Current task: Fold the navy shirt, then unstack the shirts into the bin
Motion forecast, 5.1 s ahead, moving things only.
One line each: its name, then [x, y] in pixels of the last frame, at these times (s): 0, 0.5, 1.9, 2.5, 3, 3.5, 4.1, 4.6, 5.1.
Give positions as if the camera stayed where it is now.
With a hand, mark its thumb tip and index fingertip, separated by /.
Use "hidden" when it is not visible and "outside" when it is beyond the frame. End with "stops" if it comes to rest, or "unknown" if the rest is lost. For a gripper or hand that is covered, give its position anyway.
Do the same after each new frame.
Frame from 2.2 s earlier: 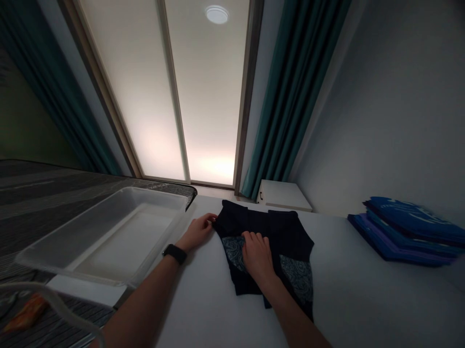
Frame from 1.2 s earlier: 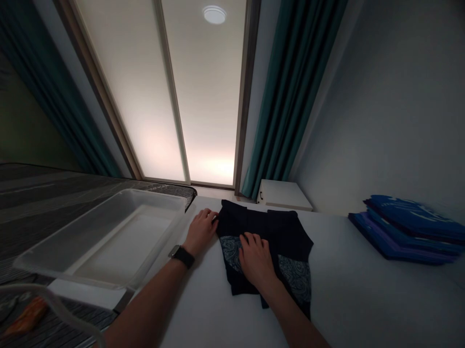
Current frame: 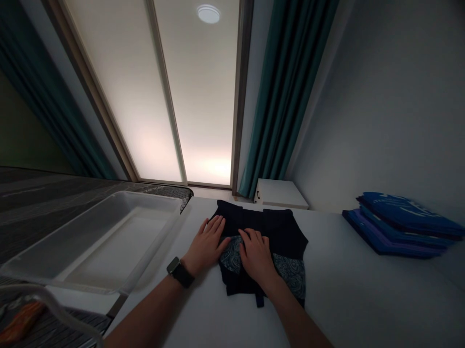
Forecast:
left hand: [229, 240]/[227, 222] [237, 249]/[236, 231] [234, 248]/[238, 230] [236, 258]/[235, 234] [236, 285]/[234, 249] [218, 239]/[220, 228] [217, 239]/[216, 223] [209, 228]/[213, 222] [212, 230]/[215, 221]
right hand: [243, 243]/[239, 231] [251, 228]/[246, 216] [247, 246]/[233, 240] [246, 263]/[237, 251] [244, 266]/[238, 253] [235, 261]/[236, 253] [222, 289]/[218, 259] [229, 271]/[234, 245] [228, 273]/[232, 246]

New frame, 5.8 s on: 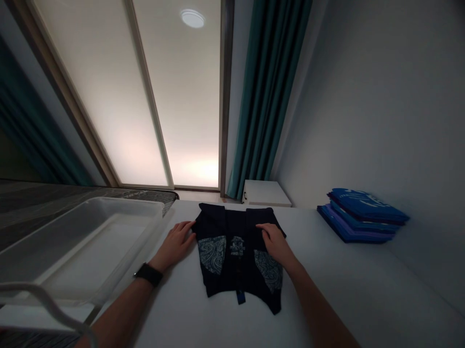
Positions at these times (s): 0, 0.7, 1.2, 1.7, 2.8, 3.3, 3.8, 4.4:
left hand: [193, 233]/[196, 223] [203, 224]/[213, 218] [220, 208]/[225, 209] [193, 224]/[199, 221] [204, 238]/[206, 223] [229, 244]/[231, 225] [233, 246]/[233, 230] [233, 245]/[232, 229]
right hand: [265, 231]/[256, 227] [235, 255]/[224, 248] [235, 257]/[225, 251] [235, 257]/[224, 251] [240, 248]/[229, 243] [265, 230]/[259, 227] [256, 231]/[248, 230] [257, 216]/[251, 215]

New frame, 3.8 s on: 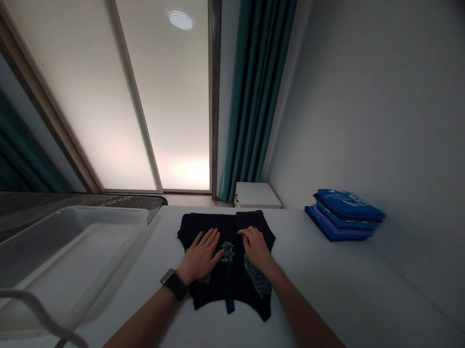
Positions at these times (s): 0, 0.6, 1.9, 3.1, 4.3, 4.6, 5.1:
left hand: [223, 253]/[223, 236] [223, 252]/[222, 236] [223, 253]/[224, 235] [199, 213]/[199, 213] [185, 231]/[185, 234] [185, 243]/[185, 247] [226, 241]/[228, 228]
right hand: [246, 237]/[238, 235] [248, 220]/[241, 219] [245, 232]/[245, 220] [258, 219]/[255, 218] [267, 238]/[262, 240] [268, 244]/[264, 247] [235, 239]/[235, 225]

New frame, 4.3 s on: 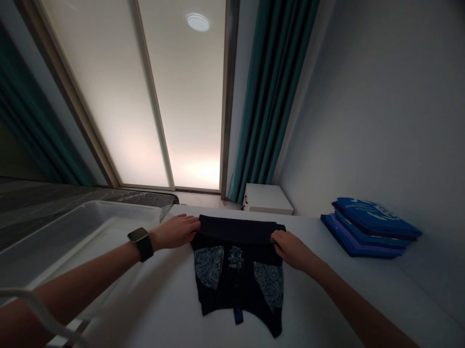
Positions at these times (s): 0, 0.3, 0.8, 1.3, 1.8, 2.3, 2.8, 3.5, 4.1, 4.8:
navy shirt with patterned print: [238, 264] [238, 265] [238, 265] [238, 265] [238, 265] [238, 260] [235, 280] [236, 295] [234, 256] [235, 258]
left hand: [195, 232]/[195, 235] [194, 244]/[194, 248] [235, 245]/[237, 231] [222, 230]/[226, 222] [203, 220]/[204, 220] [199, 214]/[201, 214] [173, 274]/[176, 272] [186, 323]/[188, 297] [205, 274]/[198, 262] [209, 280]/[214, 269]
right hand: [278, 245]/[273, 246] [279, 252]/[274, 255] [244, 243]/[245, 228] [254, 233]/[251, 222] [272, 227]/[268, 225] [281, 224]/[276, 222] [303, 285]/[296, 281] [285, 333]/[281, 307] [279, 279]/[283, 283] [279, 276]/[273, 274]

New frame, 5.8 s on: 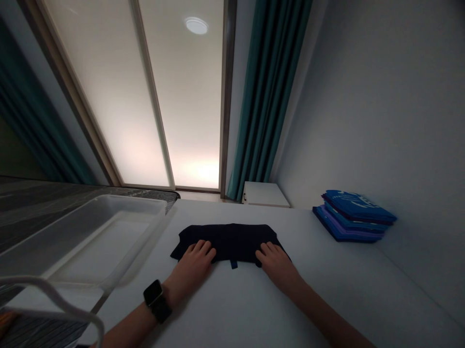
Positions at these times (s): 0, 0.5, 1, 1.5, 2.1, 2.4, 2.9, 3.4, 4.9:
navy shirt with patterned print: [232, 243] [232, 244] [234, 245] [234, 252] [236, 227] [236, 230] [237, 233] [237, 232] [239, 241]
left hand: [207, 261]/[214, 260] [210, 220]/[214, 221] [225, 226]/[219, 230] [204, 243]/[205, 239] [205, 233]/[210, 229] [202, 241]/[207, 237] [193, 240]/[206, 230] [200, 230]/[201, 233] [192, 243]/[201, 231]
right hand: [267, 258]/[259, 259] [257, 232]/[250, 229] [247, 231]/[246, 226] [265, 242]/[265, 238] [274, 236]/[267, 233] [276, 245]/[268, 241] [277, 251]/[270, 249] [273, 238]/[277, 244] [221, 220]/[223, 221]

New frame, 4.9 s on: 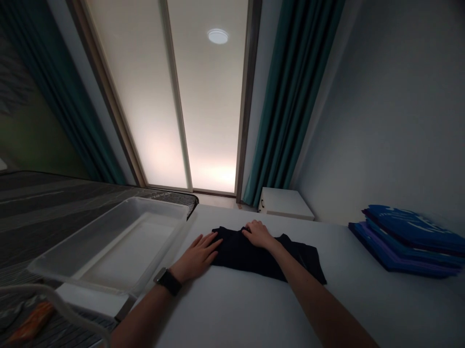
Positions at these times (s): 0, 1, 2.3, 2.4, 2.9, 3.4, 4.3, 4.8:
navy shirt with patterned print: [263, 255] [263, 256] [259, 252] [259, 252] [259, 252] [259, 253] [262, 266] [262, 266]
left hand: [214, 253]/[223, 241] [221, 247]/[225, 234] [224, 239]/[229, 234] [223, 240]/[229, 236] [229, 239]/[231, 232] [227, 237]/[231, 232] [237, 241]/[241, 232] [240, 246]/[245, 240]
right hand: [243, 230]/[245, 230] [241, 229]/[241, 231] [293, 251]/[295, 252] [293, 252]/[295, 251] [307, 247]/[300, 242] [293, 256]/[290, 245] [290, 252]/[285, 238] [293, 256]/[282, 244]

